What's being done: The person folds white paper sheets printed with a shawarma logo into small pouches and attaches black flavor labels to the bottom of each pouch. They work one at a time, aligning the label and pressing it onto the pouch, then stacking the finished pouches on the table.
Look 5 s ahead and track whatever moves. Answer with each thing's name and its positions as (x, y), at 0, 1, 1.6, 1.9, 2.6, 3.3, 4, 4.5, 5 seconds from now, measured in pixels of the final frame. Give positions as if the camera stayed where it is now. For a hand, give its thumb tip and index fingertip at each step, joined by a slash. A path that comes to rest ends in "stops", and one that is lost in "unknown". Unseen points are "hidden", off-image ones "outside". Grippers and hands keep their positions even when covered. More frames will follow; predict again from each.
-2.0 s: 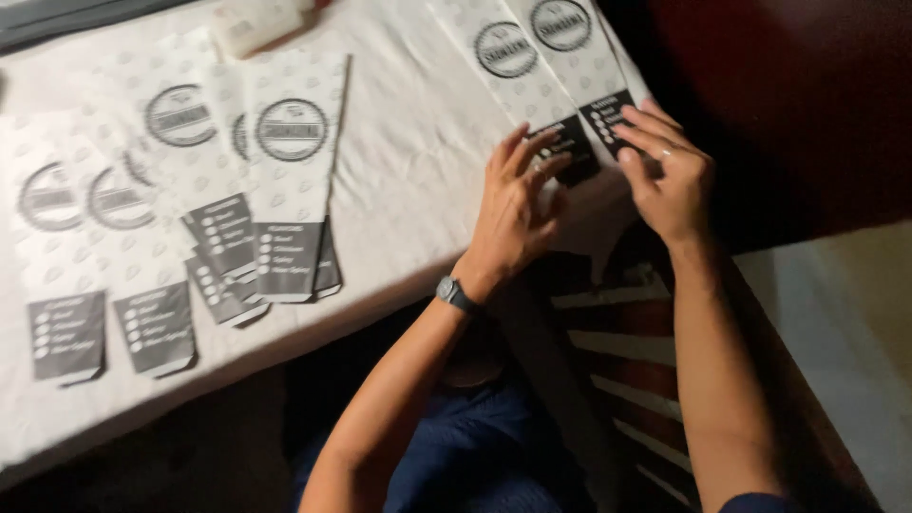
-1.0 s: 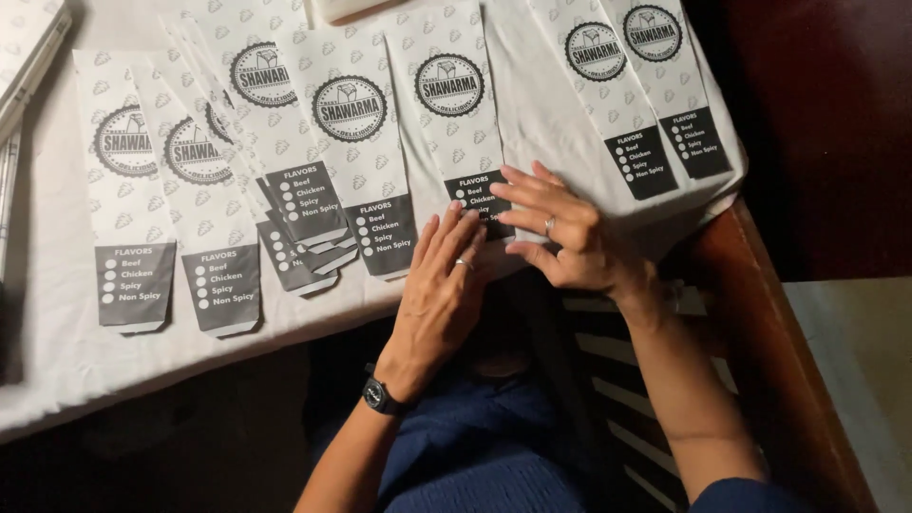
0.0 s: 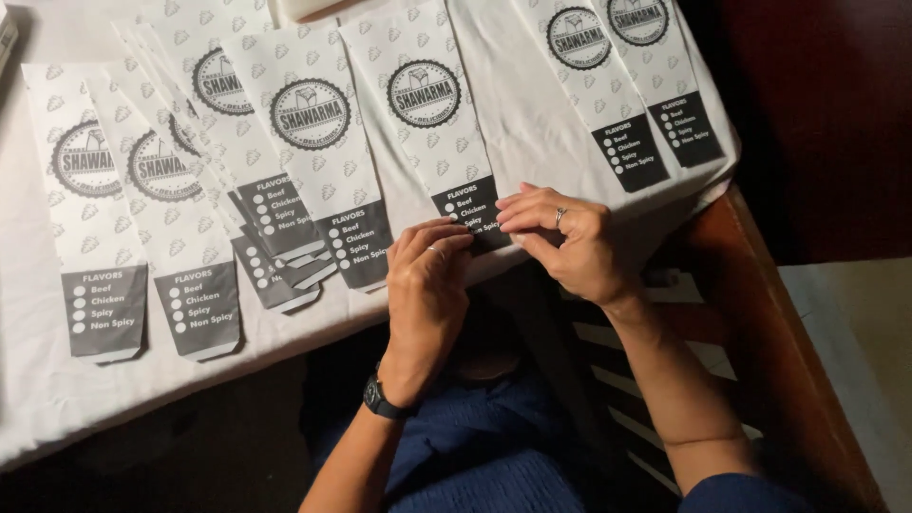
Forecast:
shawarma paper pouch with black label: (435, 131) (536, 92) (532, 92) (532, 92) (553, 94) (541, 94) stops
shawarma paper pouch with black label: (325, 154) (421, 124) (415, 135) (416, 134) (473, 112) (481, 110) (487, 108) (488, 113) (479, 112)
shawarma paper pouch with black label: (241, 121) (241, 121) (241, 121) (241, 121) (241, 121) (241, 121) (241, 121) (241, 121) (317, 140)
left hand: (468, 249)/(471, 244) (484, 255)/(479, 217) (464, 256)/(462, 253) (451, 246)/(455, 247) (507, 233)/(519, 203) (503, 236)/(520, 203) (513, 226)/(527, 199) (518, 229)/(529, 204) (457, 282)/(406, 223)
right hand: (506, 228)/(499, 228) (560, 207)/(553, 191) (474, 248)/(479, 244) (479, 237)/(485, 236) (573, 195)/(569, 178) (573, 195)/(566, 182) (629, 175)/(620, 150) (579, 198)/(576, 178) (438, 249)/(421, 228)

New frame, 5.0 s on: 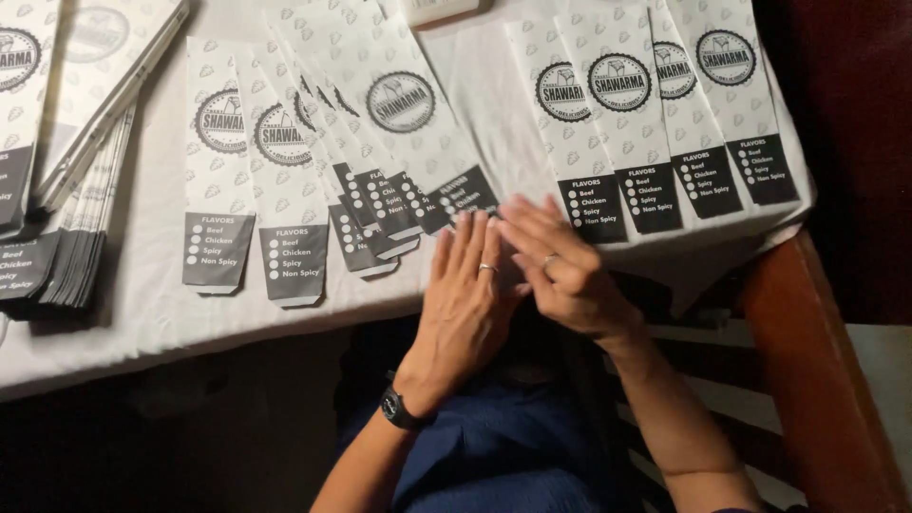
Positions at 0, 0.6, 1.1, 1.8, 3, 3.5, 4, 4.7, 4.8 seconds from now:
shawarma paper pouch with black label: (420, 134) (441, 156) (491, 136) (485, 140) (513, 135) (509, 136) (517, 136) stops
shawarma paper pouch with black label: (356, 131) (336, 139) (336, 141) (336, 141) (336, 141) (428, 145) (448, 147) stops
left hand: (522, 283)/(486, 219) (418, 260)/(391, 240) (494, 269)/(497, 252) (513, 256)/(511, 253) (485, 245)/(490, 214) (495, 275)/(470, 226) (478, 271)/(477, 254) (467, 258)/(472, 254) (463, 259)/(474, 249)
right hand: (513, 248)/(502, 225) (497, 276)/(504, 248) (508, 267)/(516, 244) (524, 252)/(531, 248) (584, 230)/(584, 206) (487, 264)/(478, 239) (485, 268)/(485, 249) (493, 252)/(499, 255) (503, 250)/(498, 249)

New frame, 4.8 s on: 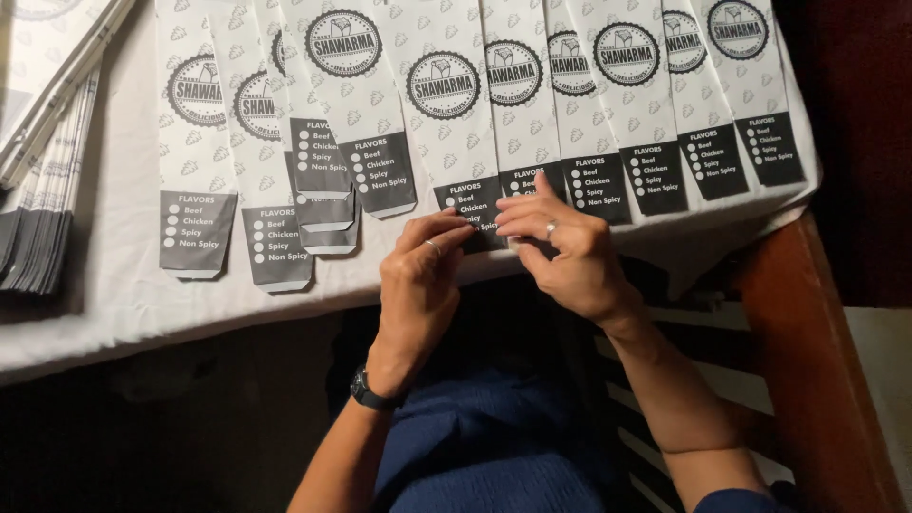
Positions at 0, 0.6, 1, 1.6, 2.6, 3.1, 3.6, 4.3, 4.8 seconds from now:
shawarma paper pouch with black label: (355, 86) (355, 86) (384, 125) (385, 139) stops
shawarma paper pouch with black label: (301, 68) (301, 68) (301, 68) (301, 68) (302, 69) (232, 104) (301, 116) (315, 141) (316, 145)
shawarma paper pouch with black label: (266, 152) (266, 152) (266, 152) (266, 152) (266, 152) (199, 177) (178, 165) stops
left hand: (461, 244)/(473, 233) (443, 233)/(443, 205) (450, 273)/(423, 231) (428, 273)/(420, 256) (368, 195)/(328, 152) (286, 220)/(265, 199) (345, 216)/(337, 206) (370, 273)/(369, 255) (354, 276)/(353, 265)
right hand: (505, 234)/(499, 233) (518, 228)/(516, 203) (462, 253)/(459, 222) (432, 269)/(432, 254) (443, 252)/(436, 250) (441, 249)/(434, 248) (448, 246)/(436, 239) (442, 244)/(428, 232) (378, 271)/(374, 257)

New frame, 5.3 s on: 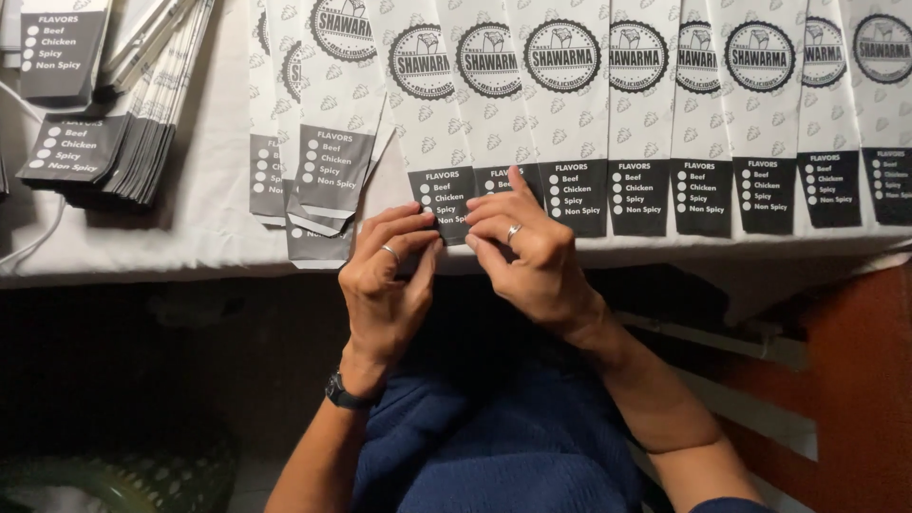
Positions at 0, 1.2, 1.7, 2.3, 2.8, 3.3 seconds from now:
shawarma paper pouch with black label: (342, 76) (361, 101) (368, 109) stops
shawarma paper pouch with black label: (302, 125) (302, 125) (302, 125) (302, 125) (302, 125) (296, 95)
left hand: (439, 236)/(436, 234) (441, 236)/(382, 197) (420, 254)/(392, 202) (378, 251)/(377, 240) (366, 234)/(366, 233) (320, 198)/(257, 143)
right hand: (463, 231)/(471, 233) (474, 230)/(467, 228) (476, 235)/(458, 224) (388, 252)/(393, 243) (394, 238)/(404, 241) (397, 241)/(377, 230)

